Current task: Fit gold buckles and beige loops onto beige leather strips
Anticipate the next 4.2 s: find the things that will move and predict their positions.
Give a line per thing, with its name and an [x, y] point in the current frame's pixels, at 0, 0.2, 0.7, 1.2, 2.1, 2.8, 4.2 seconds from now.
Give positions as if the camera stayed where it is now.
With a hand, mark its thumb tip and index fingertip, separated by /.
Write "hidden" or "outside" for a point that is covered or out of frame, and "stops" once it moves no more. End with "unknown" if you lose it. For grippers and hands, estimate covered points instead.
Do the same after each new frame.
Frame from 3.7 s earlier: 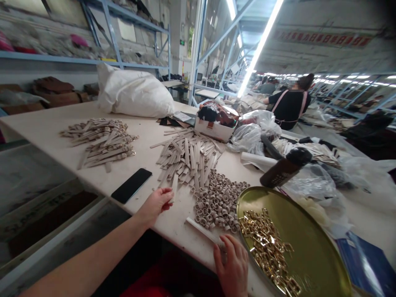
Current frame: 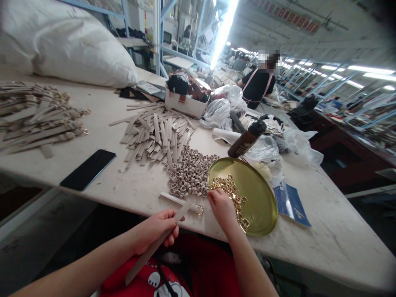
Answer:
beige leather strip: [161, 239] [159, 236] [166, 229] [182, 227] [186, 208] [179, 211] [189, 219]
small beige loop: hidden [205, 190] [206, 205] [187, 225] hidden hidden hidden
gold buckle: hidden hidden hidden hidden [211, 184] [194, 209] [188, 223]
left hand: [183, 220]/[181, 223] [180, 219]/[180, 221] [186, 214]/[186, 219] [184, 225]/[180, 238] [187, 206]/[181, 217] [195, 205]/[189, 210] [191, 222]/[186, 229]
right hand: [212, 195]/[210, 195] [205, 195]/[204, 197] [209, 202]/[206, 198] [193, 219]/[193, 218] [212, 189]/[211, 188] [195, 210]/[193, 213] [197, 216]/[193, 220]

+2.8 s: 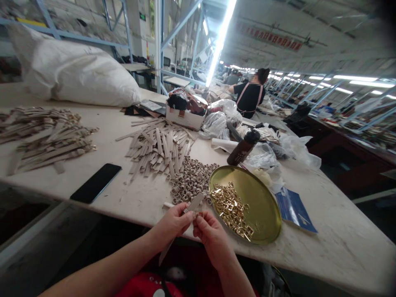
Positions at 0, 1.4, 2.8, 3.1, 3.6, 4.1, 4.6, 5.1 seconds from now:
beige leather strip: [183, 218] [193, 227] [193, 232] [193, 235] [195, 231] [194, 222] [193, 224] [189, 230]
gold buckle: [197, 215] [192, 230] [185, 235] [184, 239] [185, 233] [186, 223] [182, 229] [180, 234]
left hand: [198, 212]/[192, 217] [195, 229]/[190, 236] [191, 240]/[187, 245] [186, 246]/[185, 252] [189, 240]/[183, 245] [194, 226]/[185, 234] [194, 233]/[187, 234] [187, 238]/[182, 240]
right hand: [198, 217]/[196, 220] [200, 223]/[197, 228] [191, 233]/[190, 238] [189, 238]/[188, 242] [190, 232]/[193, 239] [193, 225]/[192, 229] [190, 228]/[191, 226] [189, 233]/[186, 233]

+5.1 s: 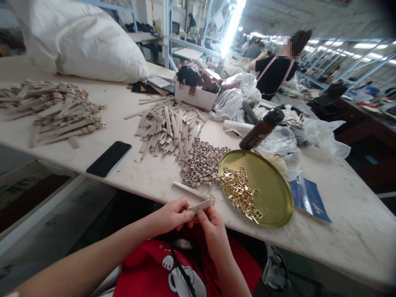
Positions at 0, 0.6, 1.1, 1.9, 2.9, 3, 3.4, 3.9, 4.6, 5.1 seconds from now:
beige leather strip: [199, 207] [202, 209] [204, 213] [196, 202] [198, 201] [198, 202] [198, 209] [190, 218] [191, 226] [194, 229]
gold buckle: [189, 210] [192, 208] [197, 206] hidden [193, 202] [193, 204] [197, 210] [205, 212] [206, 231] [210, 232]
small beige loop: hidden hidden hidden hidden [203, 200] [203, 200] [200, 211] [193, 217] [194, 226] [197, 229]
left hand: [197, 214]/[191, 216] [194, 212]/[190, 219] [196, 211]/[193, 215] [194, 205]/[191, 211] [198, 205]/[199, 208] [196, 204]/[200, 202] [198, 209]/[198, 203] [193, 225]/[191, 222] [194, 231]/[198, 225] [197, 232]/[199, 229]
right hand: [199, 210]/[195, 210] [197, 211]/[198, 215] [200, 213]/[201, 215] [220, 185]/[217, 188] [201, 202]/[203, 201] [204, 201]/[204, 200] [202, 207]/[196, 206] [201, 213]/[203, 215] [198, 227]/[195, 228] [201, 229]/[197, 226]

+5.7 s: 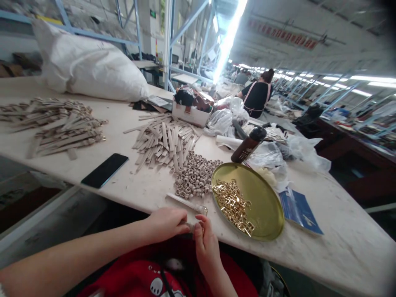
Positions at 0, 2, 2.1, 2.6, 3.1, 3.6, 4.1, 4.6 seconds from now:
beige leather strip: hidden [156, 176] [163, 199] [175, 245] [178, 229] [176, 233] [177, 232] [171, 229]
left hand: [189, 226]/[184, 224] [150, 183]/[159, 179] [158, 211]/[169, 204] [193, 235]/[198, 234] [192, 218]/[195, 219] [189, 220]/[194, 221] [191, 224]/[195, 226] [187, 218]/[188, 219]
right hand: [198, 225]/[195, 218] [199, 211]/[199, 210] [201, 210]/[200, 208] [204, 208]/[201, 207] [206, 202]/[203, 201] [202, 207]/[201, 206] [201, 209]/[199, 212] [214, 204]/[215, 204]

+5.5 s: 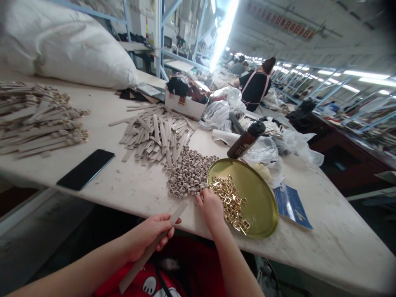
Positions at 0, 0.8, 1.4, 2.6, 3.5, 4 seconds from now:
beige leather strip: [155, 244] [181, 208] [182, 218] [187, 216] [191, 209] [191, 209]
small beige loop: hidden [197, 198] [191, 213] hidden hidden hidden
left hand: [178, 224]/[181, 224] [181, 212]/[182, 218] [178, 220]/[177, 231] [186, 218]/[180, 226] [187, 217]/[186, 222] [186, 216]/[185, 220]
right hand: [199, 195]/[199, 197] [201, 196]/[199, 194] [193, 212]/[193, 209] [224, 195]/[222, 198] [191, 213]/[195, 201] [191, 212]/[192, 210]

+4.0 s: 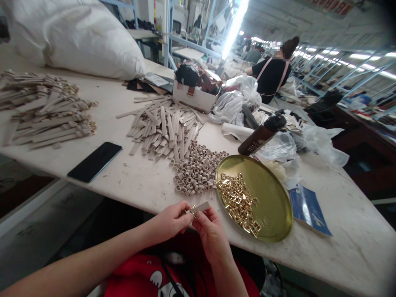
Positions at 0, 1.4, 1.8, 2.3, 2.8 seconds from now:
beige leather strip: [199, 209] [194, 217] [196, 227] [190, 231] [188, 210]
gold buckle: [194, 210] [186, 218] [185, 225] [182, 226] hidden
left hand: [193, 216]/[192, 219] [191, 222]/[187, 226] [190, 230]/[184, 233] [190, 234]/[185, 226] [189, 210]/[183, 218]
right hand: [198, 212]/[199, 209] [198, 217]/[195, 219] [192, 232]/[194, 232] [187, 240]/[183, 242] [218, 189]/[214, 189]

